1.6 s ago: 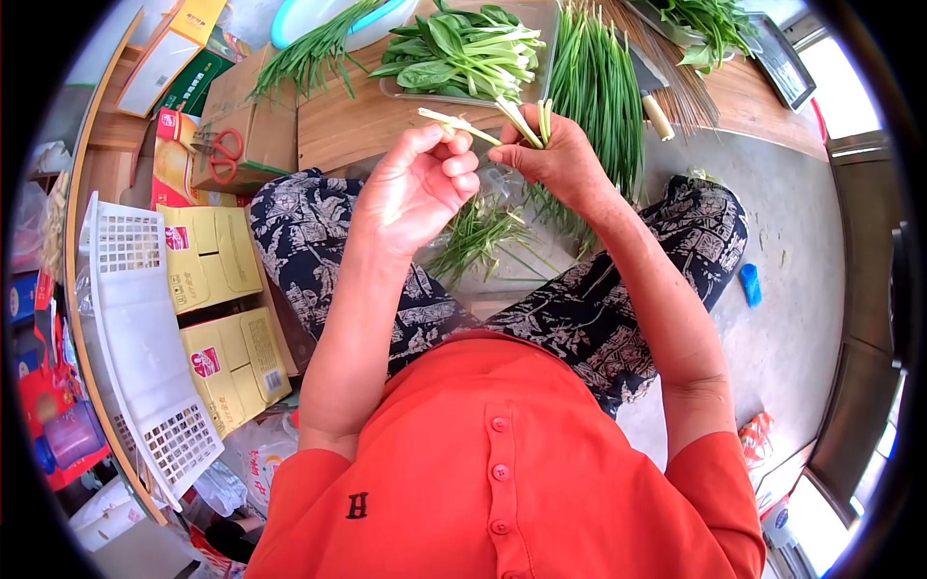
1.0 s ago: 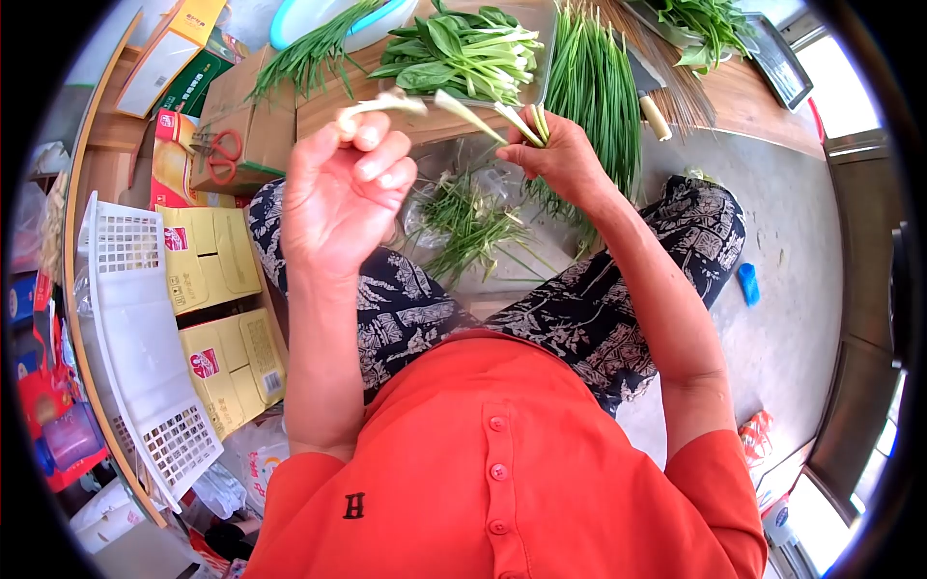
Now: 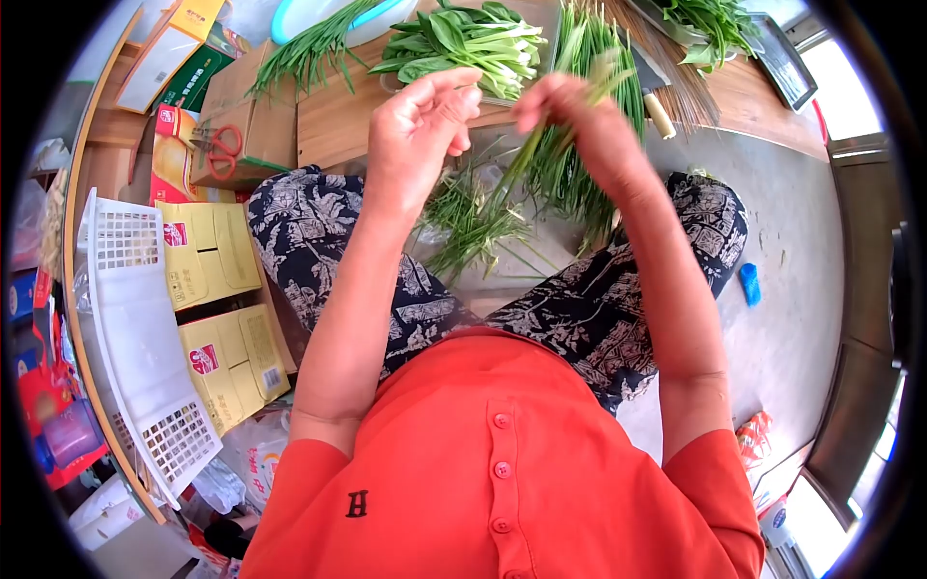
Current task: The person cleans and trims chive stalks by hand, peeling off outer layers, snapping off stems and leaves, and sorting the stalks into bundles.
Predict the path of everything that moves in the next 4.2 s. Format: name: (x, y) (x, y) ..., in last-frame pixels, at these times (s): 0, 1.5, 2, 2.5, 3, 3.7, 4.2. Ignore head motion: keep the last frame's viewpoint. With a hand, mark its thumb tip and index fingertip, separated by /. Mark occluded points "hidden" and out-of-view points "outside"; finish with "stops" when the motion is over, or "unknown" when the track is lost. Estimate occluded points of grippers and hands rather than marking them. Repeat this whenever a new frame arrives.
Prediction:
bunch of trimmed chives: (550, 130) (629, 104) (647, 130) (638, 140) (635, 137) (645, 138) (643, 138)
left hand: (473, 94)/(482, 85) (460, 123)/(481, 128) (519, 102)/(537, 112) (565, 138)/(596, 184) (564, 184)/(580, 208) (559, 159)/(566, 146) (590, 170)/(591, 161)
right hand: (553, 74)/(530, 109) (710, 52)/(710, 58) (724, 46)/(725, 58) (727, 45)/(727, 59) (725, 48)/(724, 61) (740, 52)/(741, 68) (736, 52)/(737, 67)

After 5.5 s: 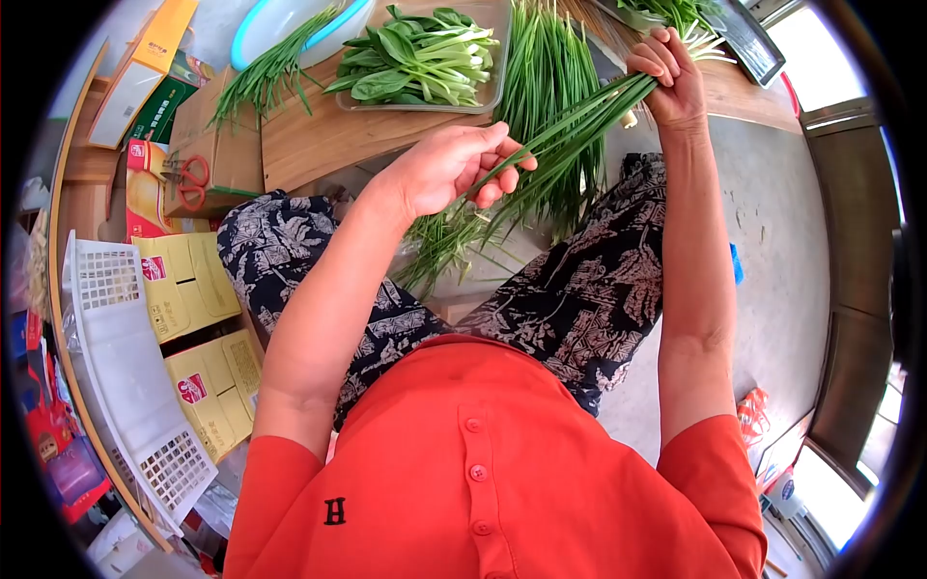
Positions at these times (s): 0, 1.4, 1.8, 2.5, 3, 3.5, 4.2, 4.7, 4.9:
bunch of trimmed chives: (587, 123) (601, 143) (594, 143) (587, 134) (589, 126) (594, 134) (581, 114) (577, 128) (558, 114)
left hand: (506, 122)/(526, 166) (531, 159)/(546, 179) (510, 172)/(529, 202) (489, 187)/(491, 219) (405, 172)/(424, 192) (518, 196)/(533, 223) (411, 196)/(423, 215) (394, 182)/(375, 178) (469, 122)/(469, 115)

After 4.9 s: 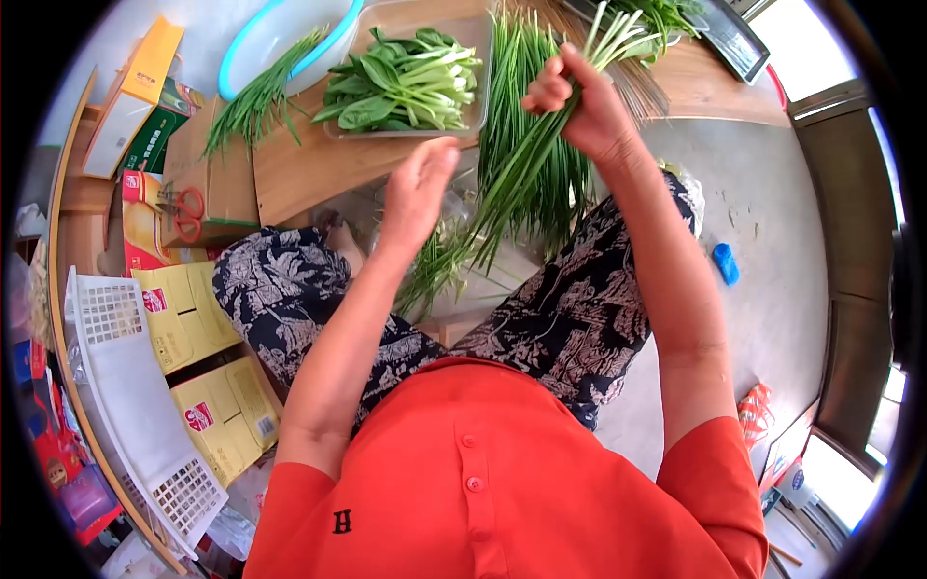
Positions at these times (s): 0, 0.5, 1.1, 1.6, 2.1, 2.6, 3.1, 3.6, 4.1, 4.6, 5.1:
bunch of trimmed chives: (539, 142) (441, 94) (245, 34) (254, 57) hidden hidden hidden hidden hidden hidden hidden
bunch of untrimmed chives: hidden hidden hidden hidden hidden hidden (561, 102) (561, 91) (578, 90) (609, 75) (466, 215)
left hand: (452, 154)/(453, 144) (450, 142)/(454, 138) (253, 45)/(241, 50) (290, 95)/(286, 67) (328, 162)/(331, 154) (349, 165)/(352, 160) (355, 174)/(357, 170) (358, 177)/(359, 172) (359, 180)/(360, 175) (362, 183)/(363, 177) (437, 144)/(467, 124)
right hand: (568, 47)/(558, 73) (513, 68)/(466, 84) (528, 51)/(491, 65) (572, 49)/(557, 54) (564, 72)/(582, 76) (542, 74)/(560, 76) (547, 69)/(560, 77) (547, 64)/(558, 71) (561, 45)/(564, 57) (567, 26)/(583, 34) (413, 222)/(390, 183)

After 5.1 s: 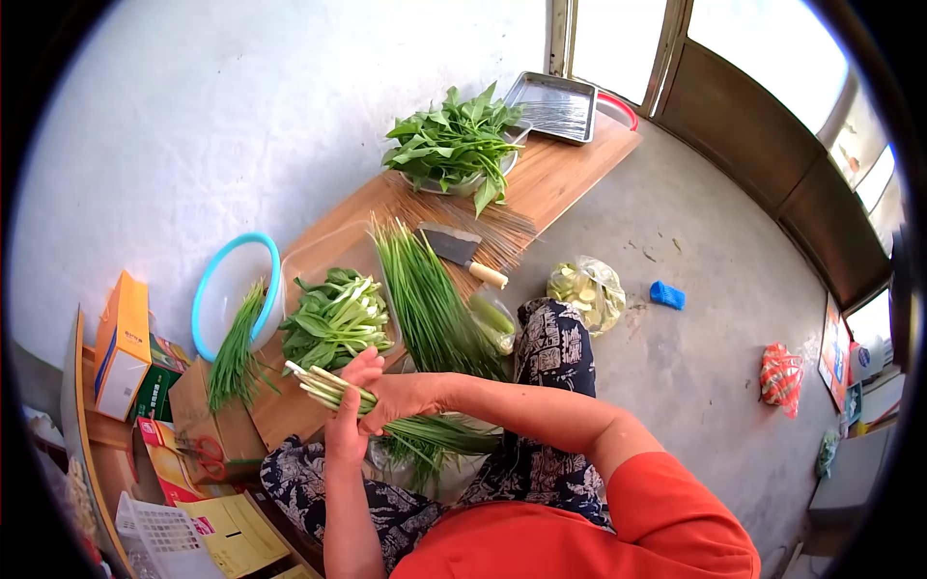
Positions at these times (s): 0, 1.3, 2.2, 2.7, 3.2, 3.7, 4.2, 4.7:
bunch of untrimmed chives: (394, 420) (367, 430) (369, 419) (366, 418) (365, 418) (359, 417) (342, 428) (357, 432)
thick chive stalk: hidden (409, 374) (385, 393) (383, 395) (390, 400) (401, 404) (400, 404) (394, 408)
left hand: (353, 392)/(370, 365) (352, 393)/(366, 397) (366, 376)/(365, 372) (359, 375)/(359, 374) (362, 380)/(362, 379) (355, 385)/(350, 385) (346, 398)/(344, 396) (353, 390)/(352, 386)
right hand: (366, 436)/(346, 415) (385, 324)/(390, 341) (376, 355)/(373, 361) (374, 372)/(379, 378) (375, 388)/(380, 384) (371, 388)/(377, 391) (377, 393)/(384, 389) (372, 395)/(375, 395)

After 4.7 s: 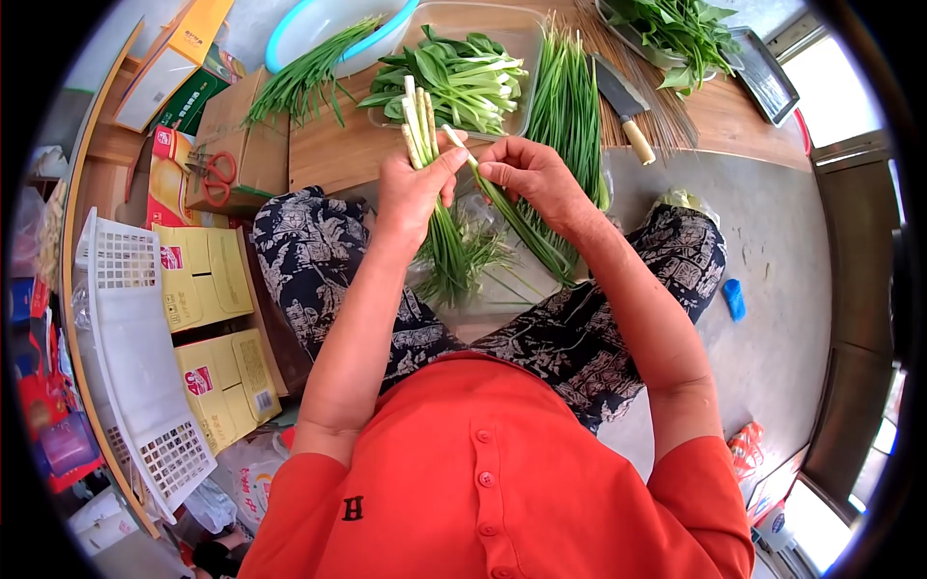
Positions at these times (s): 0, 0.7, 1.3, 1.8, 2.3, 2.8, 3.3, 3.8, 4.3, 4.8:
bunch of untrimmed chives: (433, 203) (430, 206) (432, 204) (409, 211) (411, 216) (429, 203) (431, 197) (390, 191) (427, 214) (433, 214)
thick chive stalk: (500, 200) (495, 203) (500, 199) (500, 200) (467, 194) (490, 206) (500, 207) (508, 201) (501, 205) (510, 206)
left hand: (465, 148)/(462, 144) (456, 148)/(462, 148) (461, 148)/(460, 146) (432, 149)/(431, 160) (423, 142)/(427, 142) (466, 165)/(462, 165) (461, 160)/(451, 153) (414, 166)/(405, 164) (460, 159)/(456, 158) (467, 160)/(461, 160)
right hand: (482, 169)/(483, 171) (485, 165)/(484, 174) (491, 158)/(489, 168) (491, 160)/(487, 169) (501, 155)/(495, 146) (474, 178)/(477, 175) (481, 172)/(479, 178) (491, 167)/(489, 172) (478, 167)/(461, 181) (476, 176)/(476, 177)

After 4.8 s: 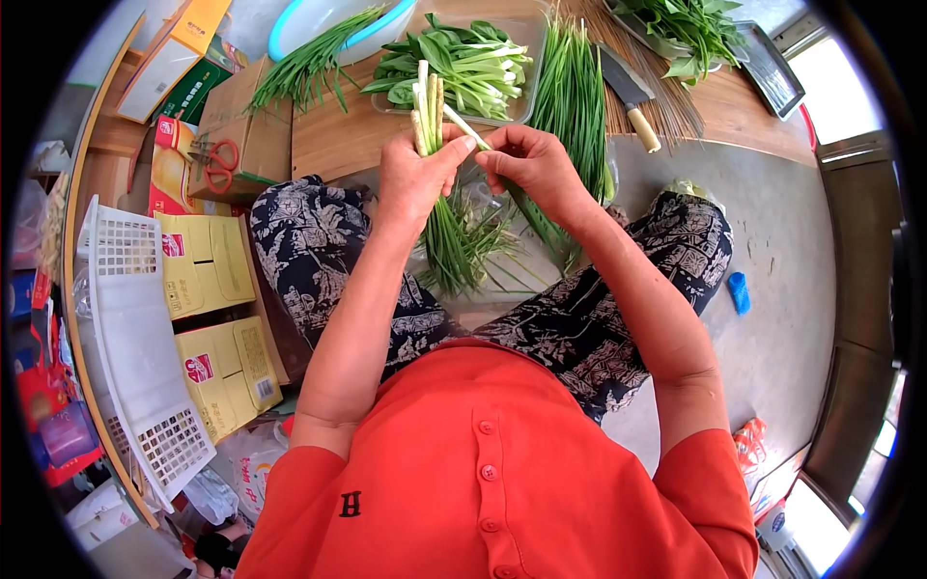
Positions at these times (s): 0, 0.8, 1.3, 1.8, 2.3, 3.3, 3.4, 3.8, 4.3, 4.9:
bunch of untrimmed chives: (436, 195) (431, 194) (426, 200) (426, 196) (446, 193) (447, 191) (444, 190) (442, 186) (444, 173) (401, 191)
thick chive stalk: (514, 188) (501, 187) (520, 181) (551, 157) (550, 162) (539, 178) (536, 183) (534, 184) (532, 184) (535, 198)
thin chive stalk: hidden hidden hidden (496, 151) (511, 164) (487, 165) (486, 163) (498, 167) (497, 175) (494, 178)
left hand: (470, 142)/(465, 142) (453, 135)/(451, 136) (457, 154)/(463, 157) (441, 143)/(454, 143) (491, 147)/(490, 144) (488, 142)/(483, 140) (481, 134)/(478, 134) (478, 135)/(478, 134) (472, 138)/(468, 136) (443, 159)/(437, 156)
right hand: (480, 158)/(481, 159) (484, 148)/(470, 162) (501, 127)/(481, 139) (535, 90)/(528, 105) (522, 100)/(522, 114) (498, 128)/(495, 133) (490, 142)/(492, 144) (493, 140)/(493, 147) (496, 142)/(497, 155) (486, 160)/(494, 165)

